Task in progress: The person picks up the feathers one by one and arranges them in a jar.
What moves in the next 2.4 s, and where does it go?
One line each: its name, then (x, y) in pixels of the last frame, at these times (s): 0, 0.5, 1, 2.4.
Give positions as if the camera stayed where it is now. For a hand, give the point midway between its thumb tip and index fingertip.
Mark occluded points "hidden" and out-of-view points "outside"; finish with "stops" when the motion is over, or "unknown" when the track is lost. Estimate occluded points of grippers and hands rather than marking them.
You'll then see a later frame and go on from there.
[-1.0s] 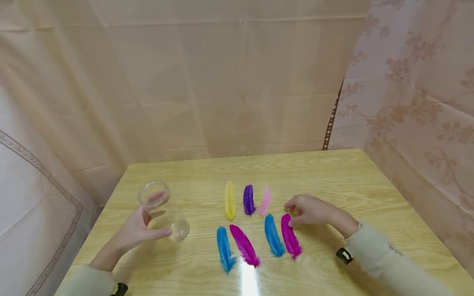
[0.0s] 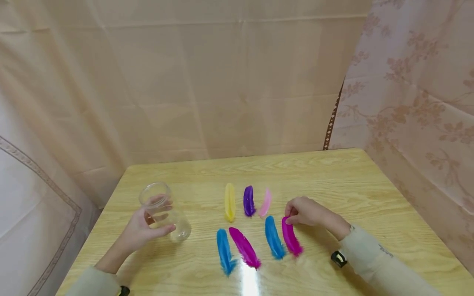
magenta feather: (291, 237) (288, 236) (287, 236) (295, 226)
right hand: (287, 220) (286, 217) (287, 214) (283, 205)

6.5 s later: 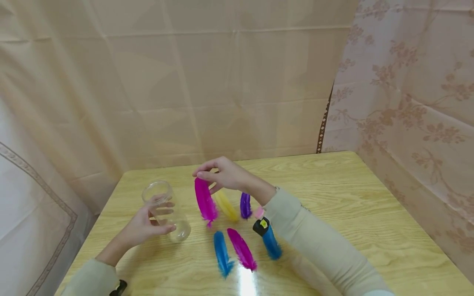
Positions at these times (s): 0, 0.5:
magenta feather: (205, 201) (192, 191)
right hand: (196, 177) (184, 168)

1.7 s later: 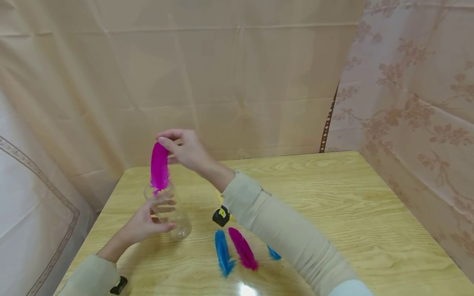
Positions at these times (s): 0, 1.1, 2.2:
magenta feather: (159, 167) (156, 180) (161, 189)
right hand: (158, 140) (149, 156) (154, 164)

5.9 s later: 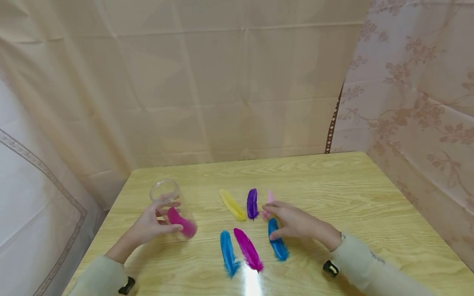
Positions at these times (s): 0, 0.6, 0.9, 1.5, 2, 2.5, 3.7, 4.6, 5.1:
blue feather: (277, 240) (277, 240) (277, 240) (280, 240) (282, 238) (279, 234) (275, 235) (275, 238) (267, 230)
right hand: (266, 221) (268, 229) (268, 229) (268, 230) (267, 224) (264, 220) (264, 220) (259, 214) (256, 205)

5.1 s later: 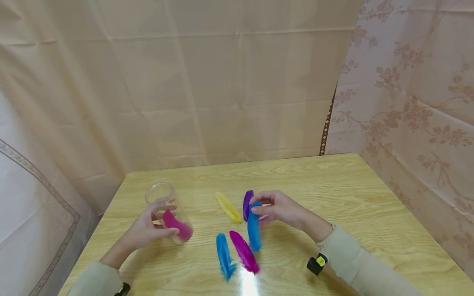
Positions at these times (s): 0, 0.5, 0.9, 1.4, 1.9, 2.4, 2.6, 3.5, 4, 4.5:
blue feather: (254, 227) (248, 227) (253, 224) (248, 223) (246, 216) (242, 211) (241, 209) (228, 203) (220, 201) (215, 199)
right hand: (252, 207) (246, 207) (241, 205) (236, 203) (233, 197) (230, 193) (228, 190) (217, 185) (209, 182) (204, 179)

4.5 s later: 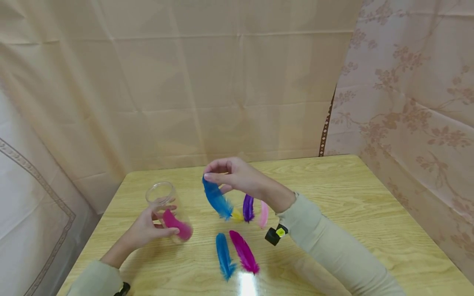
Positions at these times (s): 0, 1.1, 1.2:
blue feather: (216, 198) (199, 199) (199, 199)
right hand: (206, 179) (188, 178) (188, 178)

